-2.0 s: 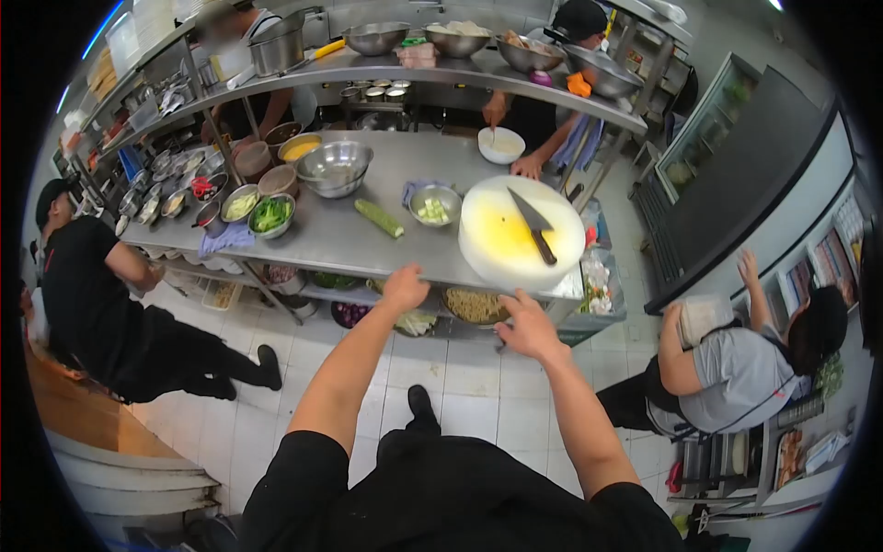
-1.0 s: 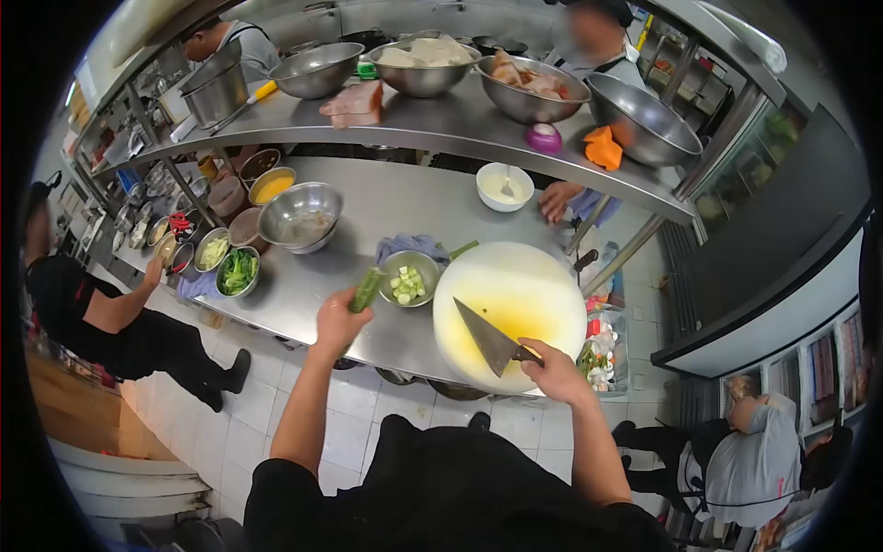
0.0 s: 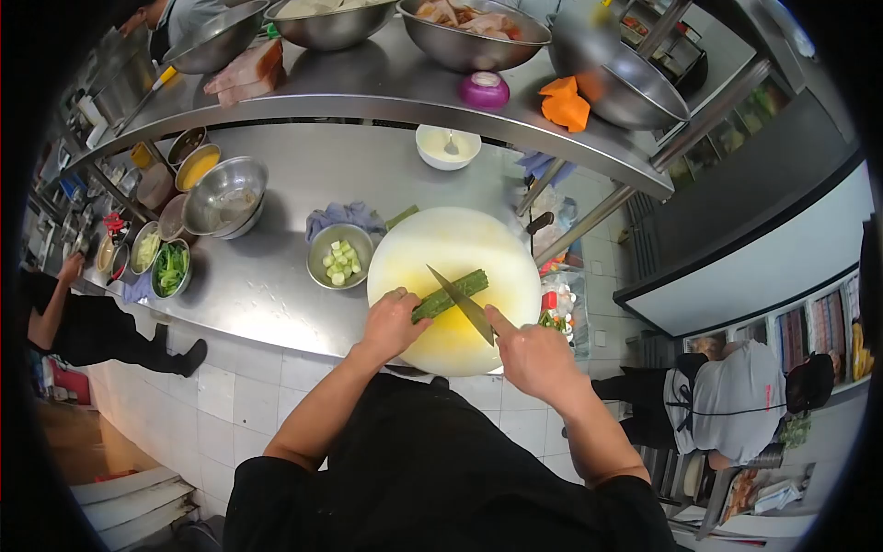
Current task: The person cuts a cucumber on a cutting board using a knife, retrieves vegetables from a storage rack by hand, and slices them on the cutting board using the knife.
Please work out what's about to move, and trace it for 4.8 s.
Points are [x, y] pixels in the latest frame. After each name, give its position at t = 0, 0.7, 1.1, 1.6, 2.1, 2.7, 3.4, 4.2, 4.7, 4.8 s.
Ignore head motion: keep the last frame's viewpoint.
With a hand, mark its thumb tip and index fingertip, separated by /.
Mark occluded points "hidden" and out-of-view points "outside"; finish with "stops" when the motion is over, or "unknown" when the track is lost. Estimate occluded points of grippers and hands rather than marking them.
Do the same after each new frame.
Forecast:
black-handled kitchen knife: [469, 309] [485, 310] [470, 312] [482, 310] [478, 322] [470, 315] [475, 321] [468, 319] [451, 324] [448, 322]
long green cucumber: [448, 295] [433, 303] [432, 305] [431, 311] [426, 314] [426, 315] [417, 314] stops
left hand: [427, 321]/[417, 303] [424, 318]/[421, 295] [424, 320]/[425, 303] [433, 323]/[433, 291] [432, 323]/[427, 307] [431, 321]/[426, 306] [421, 319]/[418, 306] stops
right hand: [508, 347]/[494, 307] [516, 346]/[512, 309] [499, 345]/[488, 310] [502, 349]/[508, 322] [519, 373]/[514, 340] [508, 362]/[498, 327] [518, 381]/[505, 340] [506, 373]/[502, 337] [481, 358]/[477, 332] [474, 355]/[474, 332]

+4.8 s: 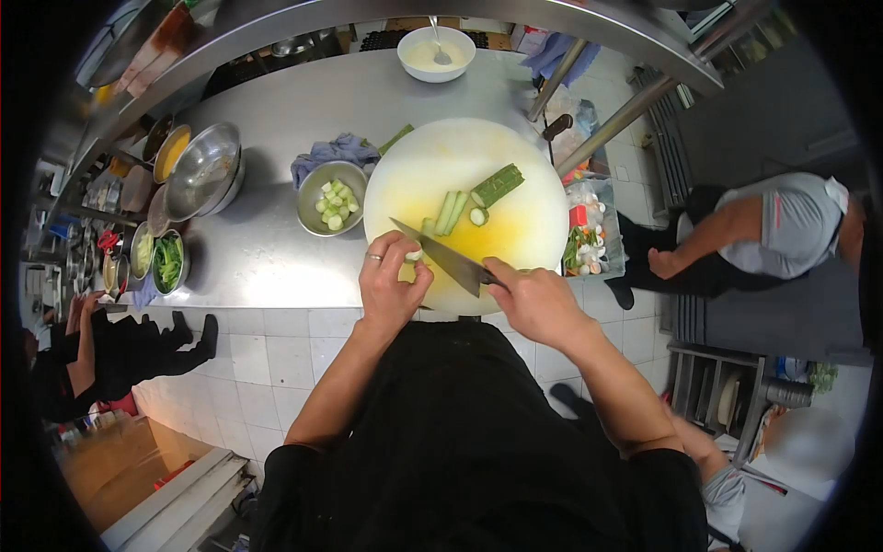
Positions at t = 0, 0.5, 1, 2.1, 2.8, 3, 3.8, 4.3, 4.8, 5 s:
black-handled kitchen knife: [453, 264] [460, 269] [448, 268] [452, 265] [455, 264] [456, 268] [469, 264] [451, 269] [446, 284] [479, 278]
long green cucumber: [413, 257] [411, 257] [411, 260] [406, 255] [394, 251] [395, 250] [411, 250] stops
left hand: [417, 259]/[412, 244] [416, 263]/[407, 246] [411, 266]/[406, 250] [407, 259]/[402, 246] [395, 258]/[390, 245] [396, 258]/[389, 245] [403, 266]/[397, 252] [402, 264]/[395, 252] [398, 269]/[388, 258] [408, 251]/[395, 238]
right hand: [494, 293]/[491, 265] [527, 319]/[512, 276] [495, 295]/[482, 262] [527, 310]/[503, 266] [519, 312]/[504, 268] [532, 318]/[505, 271] [519, 315]/[507, 271] [513, 319]/[492, 277] [504, 328]/[482, 291] [541, 325]/[526, 284]

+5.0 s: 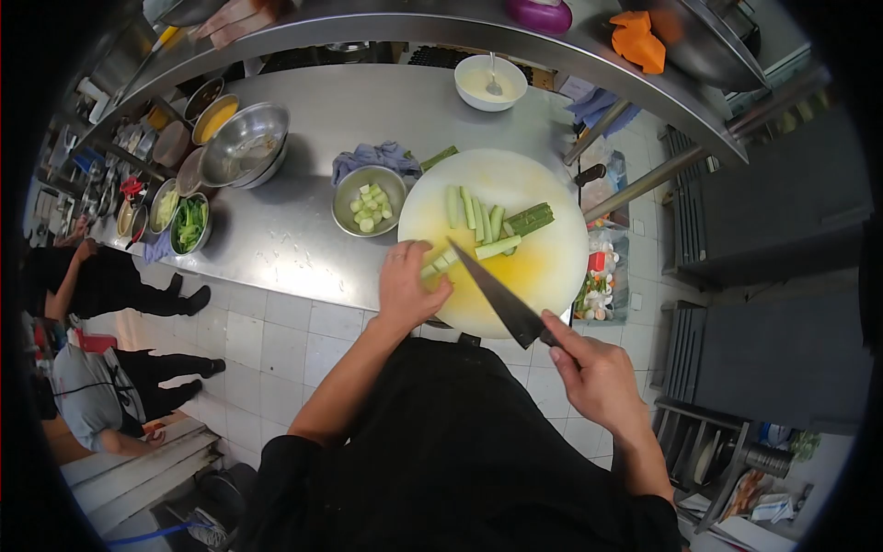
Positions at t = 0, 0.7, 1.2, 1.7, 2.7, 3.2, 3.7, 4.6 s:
black-handled kitchen knife: [506, 302] [475, 316] [520, 264] [514, 284] [511, 270] [499, 278] [515, 289] [514, 282]
cucumber half: [530, 219] [536, 221] [475, 237] [463, 264] [459, 266] [458, 266] stops
left hand: [439, 265]/[429, 251] [528, 219]/[523, 187] [476, 251]/[472, 218] [469, 273]/[463, 253] [459, 274]/[461, 257] [461, 272]/[460, 256] [455, 274]/[457, 257] [447, 273]/[450, 256]
right hand: [554, 354]/[548, 314] [511, 350]/[507, 319] [550, 302]/[548, 274] [575, 353]/[555, 307] [559, 325]/[550, 283] [554, 338]/[530, 290] [566, 347]/[554, 300] [556, 336]/[548, 294]

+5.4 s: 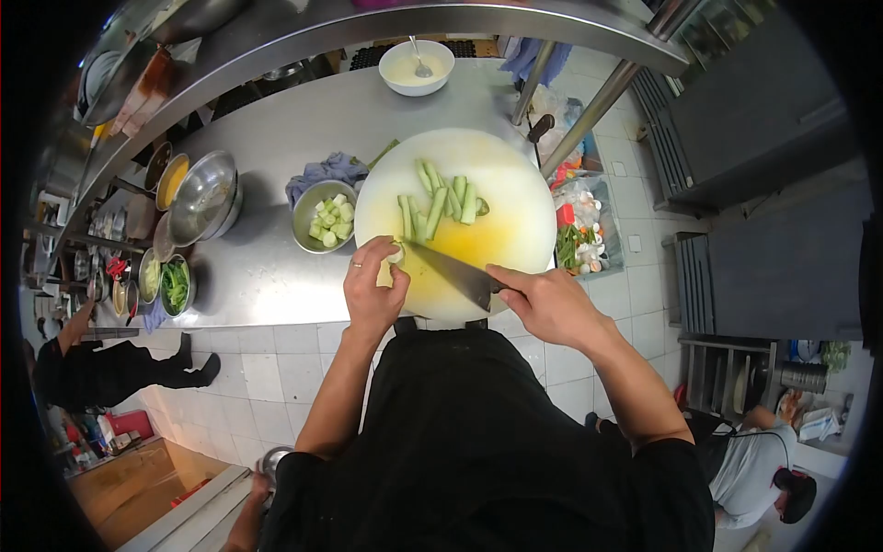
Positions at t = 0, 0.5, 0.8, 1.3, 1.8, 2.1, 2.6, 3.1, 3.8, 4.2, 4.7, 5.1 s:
black-handled kitchen knife: [459, 276] [451, 275] [439, 269] [445, 262] [428, 273] [427, 273] [455, 270] [451, 281] [457, 300] [491, 262] [498, 259] [490, 222]
cucumber half: [393, 254] [392, 256] [392, 257] [376, 254] [381, 256] [378, 258] [406, 261] [403, 264] [396, 267] [433, 258] [331, 209] hidden
left hand: [397, 264]/[394, 250] [395, 262]/[391, 249] [395, 265]/[390, 252] [381, 262]/[372, 251] [384, 264]/[376, 252] [382, 266]/[373, 256] [392, 276]/[388, 265] [395, 278]/[388, 269] [391, 282]/[379, 271] [438, 252]/[432, 237] [339, 210]/[320, 201] [484, 207]/[440, 166]
right hand: [506, 294]/[489, 264] [531, 332]/[487, 282] [511, 317]/[475, 273] [506, 299]/[482, 262] [516, 331]/[474, 282] [507, 320]/[474, 279] [510, 314]/[496, 275] [504, 326]/[489, 287] [518, 332]/[494, 297] [542, 308]/[532, 269] [543, 305]/[540, 273] [519, 250]/[520, 229]

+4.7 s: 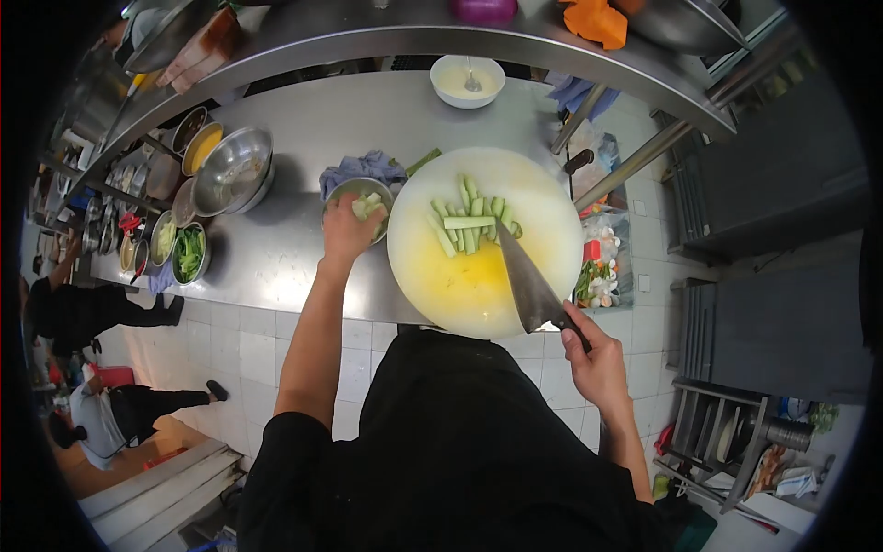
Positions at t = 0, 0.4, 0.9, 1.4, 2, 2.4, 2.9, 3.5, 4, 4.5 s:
black-handled kitchen knife: [528, 286] [522, 247] [504, 268] [663, 308] [623, 335] [539, 304] [536, 295] [516, 299] [490, 259] [571, 240]
short cucumber end piece: [424, 161] [424, 161] [424, 161] [424, 161] [424, 161] [429, 156] [469, 234] [475, 277] stops
bunch of cucumber peel strips: [469, 218] [487, 212] [478, 218] [669, 242] [591, 279] stops
left hand: [374, 209]/[356, 197] [521, 232]/[483, 185] [509, 239]/[498, 219] [686, 292]/[695, 258] [405, 127]/[394, 113] [429, 168]/[422, 143] [465, 256]/[468, 214] [471, 292]/[470, 266] [470, 287]/[467, 267] [470, 288]/[473, 272]
right hand: [564, 336]/[566, 305] [546, 279]/[548, 259] [517, 292]/[516, 266] [652, 337]/[666, 313] [614, 388]/[633, 369] [552, 357]/[567, 325] [558, 351]/[571, 320] [551, 359]/[551, 317] [523, 305]/[518, 275] [594, 297]/[597, 260]

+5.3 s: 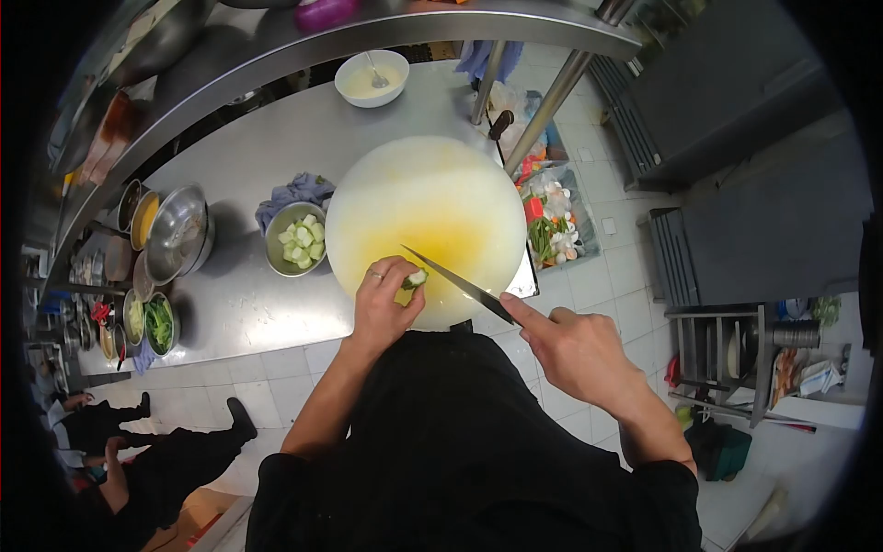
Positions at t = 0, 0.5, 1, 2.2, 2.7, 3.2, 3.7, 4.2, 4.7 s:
black-handled kitchen knife: [462, 284] [465, 294] [447, 285] [435, 288] [432, 284] [427, 293] [416, 285] [442, 291] [426, 292]
short cucumber end piece: [413, 279] [415, 278] [414, 279] [397, 275] [387, 276] [382, 277] [380, 278] [372, 274] [375, 273]
left hand: [418, 286]/[415, 271] [415, 286]/[411, 271] [414, 287]/[412, 271] [397, 284]/[389, 268] [384, 287]/[380, 271] [385, 281]/[378, 271] [385, 281]/[379, 273] [371, 282]/[364, 270] [378, 277]/[371, 269]
right hand: [528, 337]/[508, 298] [529, 349]/[509, 310] [509, 340]/[485, 296] [512, 351]/[474, 303] [482, 314]/[458, 279] [515, 350]/[469, 305] [500, 334]/[456, 292] [490, 322]/[469, 290] [510, 344]/[465, 299]

